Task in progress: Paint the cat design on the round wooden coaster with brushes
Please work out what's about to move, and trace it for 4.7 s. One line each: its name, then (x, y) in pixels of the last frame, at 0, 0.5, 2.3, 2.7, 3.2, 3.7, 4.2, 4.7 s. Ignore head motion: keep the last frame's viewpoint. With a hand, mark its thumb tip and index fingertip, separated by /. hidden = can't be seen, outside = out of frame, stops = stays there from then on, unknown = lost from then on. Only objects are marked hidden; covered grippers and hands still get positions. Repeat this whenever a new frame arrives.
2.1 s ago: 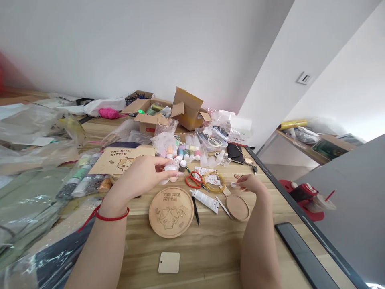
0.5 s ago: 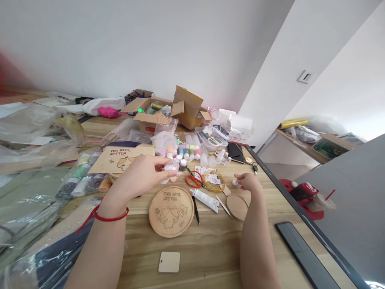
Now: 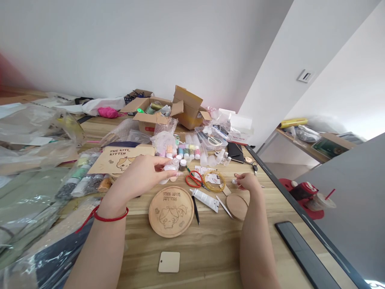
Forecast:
small white paint bottle: (171, 167) (170, 167) hidden (164, 162) (166, 163) (162, 166) stops
clear plastic mixing cup: (173, 178) (173, 178) (172, 175) (178, 165) (181, 163) (181, 166) stops
right hand: (234, 179)/(235, 179) (232, 179)/(233, 179) (173, 179)/(176, 177) (178, 171)/(187, 168) (177, 174)/(184, 165) (176, 177)/(179, 167) stops

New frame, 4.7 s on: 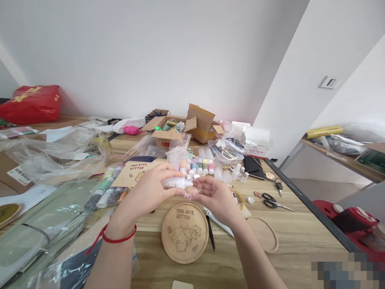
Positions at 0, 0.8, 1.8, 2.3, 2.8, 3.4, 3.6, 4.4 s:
small white paint bottle: (176, 183) (177, 181) (177, 184) (184, 180) (188, 187) (187, 186) (188, 192) (188, 192)
clear plastic mixing cup: (193, 188) (195, 187) (225, 175) (223, 173) (222, 173) (215, 174) (214, 175) (200, 181)
left hand: (189, 189)/(187, 177) (187, 185)/(185, 175) (188, 182)/(182, 172) (192, 185)/(188, 178) (190, 195)/(189, 190) (189, 197)/(191, 185) (187, 191)/(189, 174) (207, 189)/(206, 171)
right hand: (188, 196)/(192, 184) (190, 195)/(193, 184) (230, 178)/(220, 169) (225, 177)/(221, 165) (222, 174)/(219, 167) (214, 180)/(213, 170) (212, 181)/(211, 171) (200, 187)/(197, 178)

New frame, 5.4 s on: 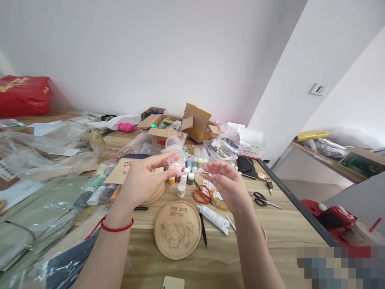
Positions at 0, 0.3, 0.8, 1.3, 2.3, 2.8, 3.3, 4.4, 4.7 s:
clear plastic mixing cup: (176, 164) (176, 163) (175, 161) (175, 162) (176, 164) (185, 171) (189, 174) (202, 186) (202, 187)
thin metal stirring tool: (230, 222) (230, 222) (230, 222) (230, 222) (228, 212) (222, 192) hidden (213, 186) (206, 189)
left hand: (180, 170)/(179, 153) (179, 169)/(177, 151) (179, 169)/(177, 150) (179, 168)/(176, 150) (179, 172)/(179, 153) (187, 177)/(189, 160) (194, 182)/(194, 163) (203, 193)/(208, 172) (207, 196)/(210, 174)
right hand: (213, 175)/(215, 167) (236, 177)/(233, 161) (247, 173)/(252, 168) (254, 186)/(256, 191) (225, 204)/(227, 201) (233, 171)/(231, 172) (241, 175)/(236, 159) (236, 193)/(241, 207) (225, 192)/(225, 207)

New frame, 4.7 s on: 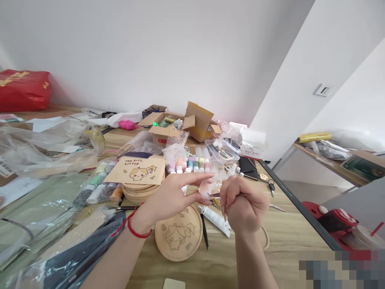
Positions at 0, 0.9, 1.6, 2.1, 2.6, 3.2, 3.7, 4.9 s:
clear plastic mixing cup: (206, 189) (203, 194) (203, 196) (205, 193) (211, 185) (210, 185) (207, 185) (206, 186)
thin metal stirring tool: (217, 194) (209, 201) hidden hidden (215, 188) (212, 183) (208, 182) (206, 183)
left hand: (211, 198)/(215, 176) (206, 202)/(217, 178) (207, 205)/(217, 176) (207, 201)/(215, 174) (215, 192)/(210, 159) (215, 191)/(208, 156) (211, 190)/(206, 157) (210, 192)/(205, 157)
right hand: (230, 194)/(232, 211) (222, 195)/(218, 201) (220, 194)/(215, 201) (222, 193)/(216, 200) (232, 189)/(227, 194) (231, 187)/(225, 192) (227, 186)/(223, 193) (223, 184)/(220, 187)

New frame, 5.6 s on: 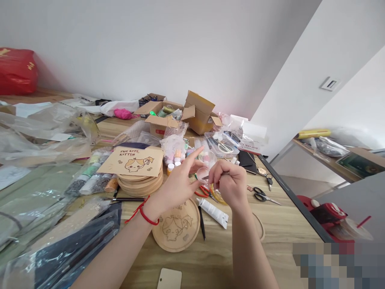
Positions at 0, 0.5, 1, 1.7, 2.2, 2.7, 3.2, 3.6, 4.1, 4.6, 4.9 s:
thin metal stirring tool: (206, 177) (205, 177) (205, 176) (208, 176) (212, 175) (215, 175) (212, 173) (207, 172) (207, 171) (211, 174) (208, 172)
left hand: (203, 181)/(204, 147) (205, 180)/(202, 147) (204, 180)/(201, 146) (204, 179)/(201, 148) (208, 180)/(197, 143) (212, 183)/(201, 144) (211, 178)/(202, 145) (209, 177)/(199, 146) (208, 177)/(200, 147) (210, 180)/(205, 151) (210, 180)/(204, 152)
right hand: (222, 180)/(217, 186) (220, 178)/(219, 186) (220, 178)/(218, 186) (221, 175)/(219, 182) (225, 177)/(227, 179) (227, 177)/(233, 177) (230, 183)/(224, 189) (224, 182)/(220, 192) (224, 180)/(220, 187) (225, 176)/(221, 182) (224, 177)/(220, 182)

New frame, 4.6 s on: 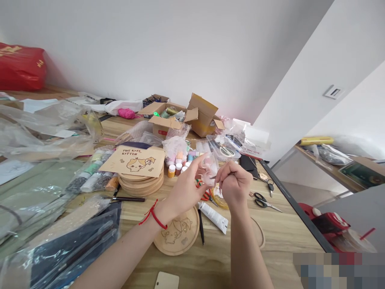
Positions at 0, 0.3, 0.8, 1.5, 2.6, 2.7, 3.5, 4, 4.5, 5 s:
clear plastic mixing cup: (209, 177) (208, 178) (206, 178) (204, 175) (202, 175) (201, 175) stops
thin metal stirring tool: (213, 177) (210, 174) (209, 175) hidden (207, 174) (207, 174) (203, 173) stops
left hand: (211, 183)/(207, 154) (211, 183)/(207, 154) (210, 183)/(206, 155) (205, 182)/(205, 153) (205, 182)/(203, 153) (205, 182)/(202, 152) (201, 178)/(197, 148) (203, 178)/(198, 149) stops
right hand: (226, 180)/(223, 185) (226, 181)/(222, 185) (224, 179)/(220, 184) (221, 182)/(217, 189) (222, 179)/(217, 183) (218, 180)/(213, 184) (218, 177)/(216, 178) stops

